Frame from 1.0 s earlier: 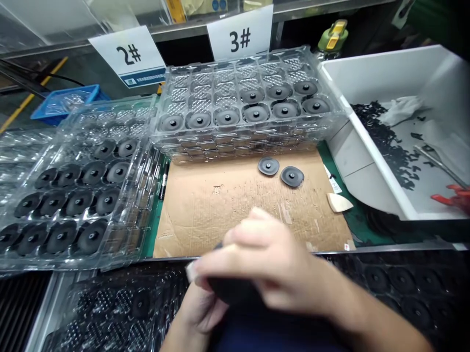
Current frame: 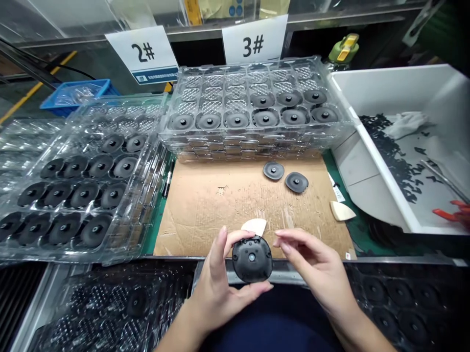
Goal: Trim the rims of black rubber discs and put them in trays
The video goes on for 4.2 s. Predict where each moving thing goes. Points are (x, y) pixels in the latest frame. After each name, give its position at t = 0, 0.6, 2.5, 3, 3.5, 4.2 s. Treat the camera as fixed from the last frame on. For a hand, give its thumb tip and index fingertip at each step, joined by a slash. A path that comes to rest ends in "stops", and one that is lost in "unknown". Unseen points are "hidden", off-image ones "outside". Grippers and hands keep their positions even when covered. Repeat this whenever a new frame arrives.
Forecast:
black rubber disc: (252, 258) (254, 322) outside outside hidden hidden
left hand: (260, 283)/(223, 230) outside/(239, 242) unknown
right hand: (280, 247)/(273, 236) (277, 350)/(270, 334) outside (382, 297)/(373, 285) (315, 241)/(303, 236) (261, 181)/(261, 159)

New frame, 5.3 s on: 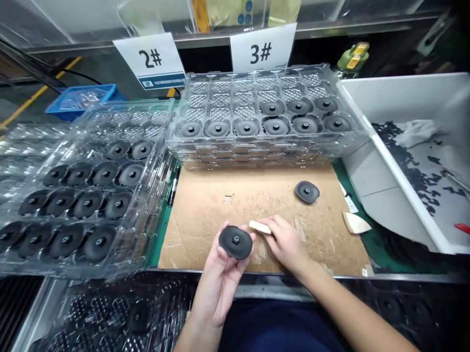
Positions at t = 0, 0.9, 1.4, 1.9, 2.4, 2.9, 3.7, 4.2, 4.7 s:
cream wedge-shaped sponge: (260, 227) (281, 285) (307, 273) (249, 290) (295, 248) (258, 297) (262, 290) (264, 254) (276, 235)
black rubber disc: (236, 242) (271, 258) (276, 280) (272, 311) (265, 301) (257, 284) (247, 263) (253, 274) (258, 282)
left hand: (221, 243)/(226, 224) (282, 276)/(267, 238) (277, 297)/(264, 246) (278, 301)/(294, 295) (269, 301)/(277, 271) unknown
right hand: (266, 231)/(257, 222) (305, 293)/(278, 268) (322, 291)/(295, 272) (279, 296)/(253, 288) (297, 262)/(278, 248) (286, 304)/(262, 308) (258, 288)/(235, 285) (292, 272)/(263, 260) (284, 239)/(266, 232)

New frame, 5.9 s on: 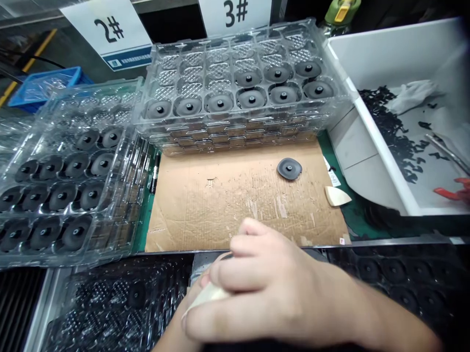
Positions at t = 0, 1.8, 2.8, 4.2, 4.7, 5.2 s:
cream wedge-shaped sponge: (206, 297) (224, 218) (172, 351) (181, 249) (233, 204) (232, 213)
black rubber disc: hidden (217, 258) (223, 324) (200, 261) (211, 269) (228, 248)
left hand: (228, 242)/(242, 237) (194, 278)/(215, 230) (201, 341)/(222, 278) (162, 276)/(196, 233) (185, 267)/(209, 235) (222, 276)/(184, 213)
right hand: (233, 287)/(212, 288) (244, 227)/(221, 219) outside (192, 256)/(156, 258) (226, 203)/(216, 196) (254, 222)/(245, 211)

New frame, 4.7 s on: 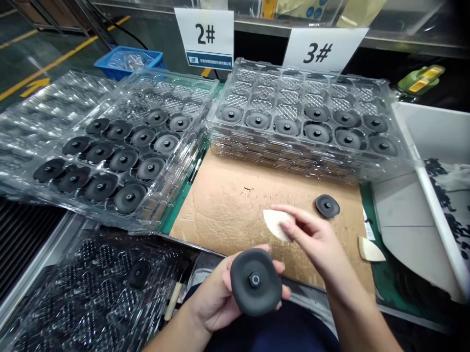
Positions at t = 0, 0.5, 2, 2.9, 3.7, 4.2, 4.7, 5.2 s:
cream wedge-shaped sponge: (278, 224) (261, 229) stops
black rubber disc: (256, 282) (275, 267) (242, 152) (288, 106) stops
black rubber disc: hidden hidden outside outside outside hidden (300, 295) (253, 251)
left hand: (252, 275)/(270, 250) (283, 296)/(254, 221) (253, 141)/(257, 129) unknown
right hand: (278, 222)/(268, 211) (295, 248)/(286, 234) (256, 207)/(259, 213) (259, 208)/(265, 213) outside unknown

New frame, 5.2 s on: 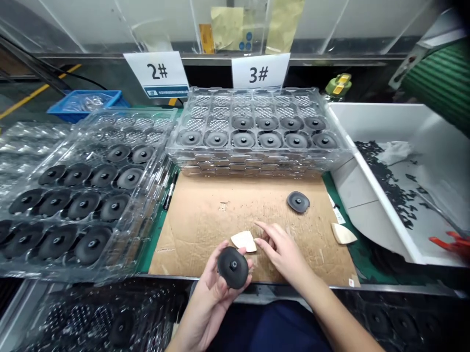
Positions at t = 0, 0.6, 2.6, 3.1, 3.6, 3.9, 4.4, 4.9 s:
cream wedge-shaped sponge: (245, 241) (230, 226) (275, 295) (261, 281) (259, 259) (259, 251) (250, 280) (248, 253)
black rubber disc: (233, 267) (220, 250) (277, 317) (267, 306) (245, 270) (235, 253) (236, 257) (239, 273)
left hand: (226, 276)/(227, 244) (209, 260)/(214, 236) (278, 294)/(294, 294) (271, 290)/(273, 288) unknown
right hand: (259, 243)/(253, 227) (239, 239)/(230, 219) (305, 284)/(287, 278) (279, 288)/(255, 288) (277, 274)/(246, 272) (271, 253)/(259, 243) (254, 279)/(231, 270) (274, 272)/(248, 261)

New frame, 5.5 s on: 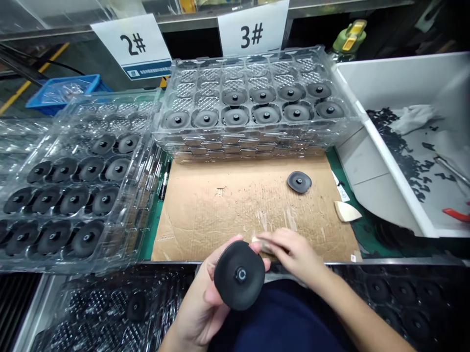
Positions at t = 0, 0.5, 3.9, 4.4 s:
cream wedge-shaped sponge: (262, 243) (227, 257) (277, 233) (242, 250)
black rubber disc: (239, 275) (237, 276) (255, 293) (235, 264)
left hand: (217, 292)/(241, 238) (230, 272)/(236, 236) (239, 290)/(269, 261) (228, 280)/(230, 236)
right hand: (271, 244)/(259, 238) (256, 264)/(229, 253) (288, 246)/(267, 229) (263, 273)/(235, 256)

